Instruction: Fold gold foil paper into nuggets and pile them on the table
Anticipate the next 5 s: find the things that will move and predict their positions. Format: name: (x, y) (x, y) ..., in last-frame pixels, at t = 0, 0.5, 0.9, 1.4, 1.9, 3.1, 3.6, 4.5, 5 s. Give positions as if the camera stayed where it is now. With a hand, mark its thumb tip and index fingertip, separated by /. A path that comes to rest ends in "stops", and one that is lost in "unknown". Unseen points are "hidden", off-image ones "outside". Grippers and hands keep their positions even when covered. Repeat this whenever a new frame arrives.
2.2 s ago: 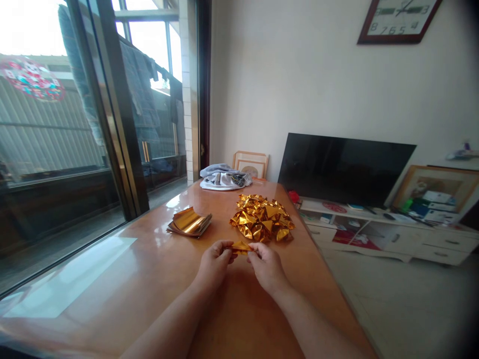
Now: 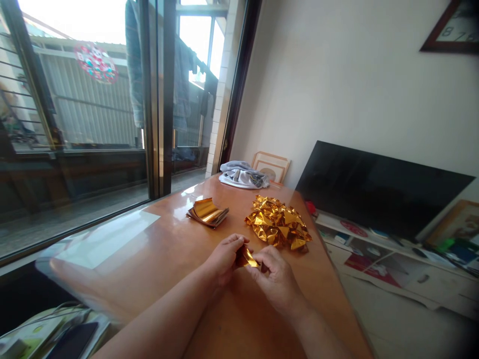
folded gold foil nugget: (249, 258) (249, 258) (251, 256) (248, 255) (247, 254) (252, 245) (255, 247) stops
left hand: (246, 238)/(248, 242) (246, 238)/(247, 241) (246, 239)/(248, 240) (244, 239)/(245, 239) (242, 238)/(244, 238) (248, 234)/(251, 237) (249, 244)/(250, 241) (250, 247)/(253, 241) (250, 248)/(255, 248)
right hand: (252, 268)/(250, 263) (253, 266)/(250, 263) (256, 262)/(253, 262) (257, 263)/(253, 261) (258, 263)/(252, 259) (263, 250)/(260, 255) (266, 250)/(264, 248) (267, 251)/(265, 252) (268, 251)/(262, 252)

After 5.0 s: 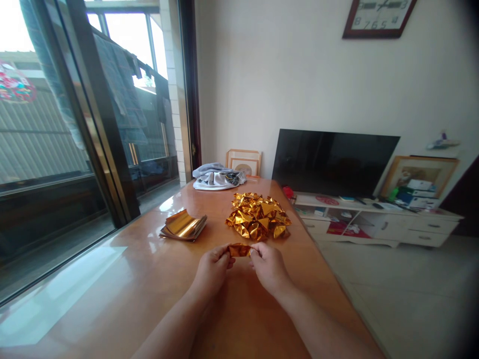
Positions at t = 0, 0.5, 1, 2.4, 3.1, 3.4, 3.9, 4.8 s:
left hand: (233, 252)/(239, 251) (233, 254)/(238, 250) (232, 252)/(237, 251) (225, 241)/(234, 248) (235, 254)/(239, 246) (238, 250)/(234, 236) (223, 239)/(228, 246) (225, 239)/(229, 242)
right hand: (251, 250)/(246, 253) (253, 250)/(252, 257) (252, 249)/(250, 258) (252, 244)/(251, 247) (252, 245)/(251, 248) (253, 245)/(252, 249) (251, 244)/(248, 245) (242, 256)/(240, 245)

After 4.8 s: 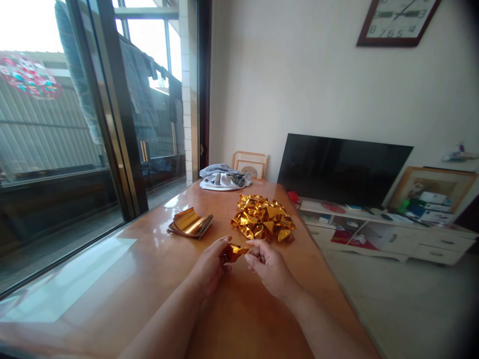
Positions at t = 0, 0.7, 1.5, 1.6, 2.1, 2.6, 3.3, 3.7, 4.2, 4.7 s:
folded gold foil nugget: (236, 252) (235, 254) (232, 254) (232, 254) (234, 256) (237, 252) (232, 248) (226, 249) (225, 250) (228, 253)
left hand: (231, 238)/(234, 242) (232, 243)/(238, 242) (232, 243)/(235, 244) (232, 244)/(235, 243) (236, 246)/(238, 244) (238, 246)/(239, 244) (220, 230)/(236, 234) (223, 236)/(231, 237) (224, 239)/(230, 237) (228, 242)/(234, 241)
right hand: (247, 256)/(246, 245) (248, 263)/(244, 267) (244, 269)/(236, 271) (245, 269)/(236, 271) (247, 268)/(239, 269) (248, 265)/(241, 265) (244, 266)/(240, 268) (241, 267)/(237, 272) (239, 263)/(234, 265) (241, 266)/(241, 262)

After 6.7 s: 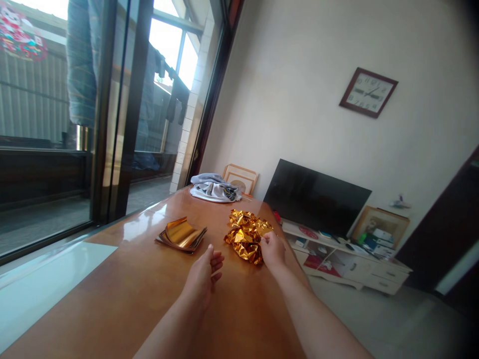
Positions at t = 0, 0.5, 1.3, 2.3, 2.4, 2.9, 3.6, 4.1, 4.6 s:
gold foil sheet with white back: (181, 232) (181, 232) (181, 232) (180, 229) (180, 228) (179, 228) (181, 230) (232, 246) (245, 282)
right hand: (264, 239)/(263, 240) (261, 254)/(261, 257) (253, 292)/(260, 302) (254, 300)/(260, 305) (254, 299)/(259, 305) (255, 300)/(258, 303) (255, 300)/(260, 305) (261, 280)/(259, 270) (260, 282)/(257, 261)

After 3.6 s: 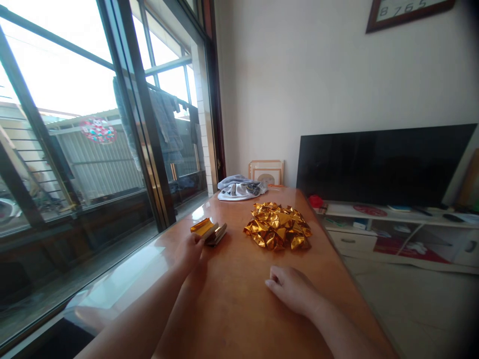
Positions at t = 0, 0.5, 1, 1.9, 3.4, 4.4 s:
gold foil sheet with white back: (204, 229) (238, 236) (258, 267) stops
left hand: (204, 240)/(203, 242) (232, 241)/(227, 240) (241, 248)/(238, 247) (252, 295)/(257, 294) (252, 281)/(252, 279) (281, 336)/(281, 297)
right hand: (271, 282)/(276, 287) (271, 264)/(272, 255) (268, 266)/(270, 247) (270, 271)/(268, 270) (275, 282)/(282, 287) (277, 283)/(283, 289)

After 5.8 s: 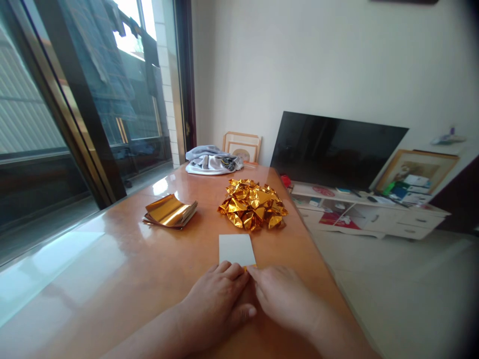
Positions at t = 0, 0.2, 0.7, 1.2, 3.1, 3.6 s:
gold foil sheet with white back: (237, 253) (237, 252) (237, 251) (236, 255) (219, 242) (223, 249)
left hand: (257, 312)/(257, 283) (256, 309)/(256, 285) (254, 304)/(256, 284) (230, 289)/(227, 293) (220, 251)/(218, 254) (230, 272)/(232, 276)
right hand: (257, 282)/(252, 282) (259, 296)/(254, 279) (264, 295)/(262, 290) (265, 291)/(259, 282) (238, 265)/(236, 266) (242, 275)/(240, 274)

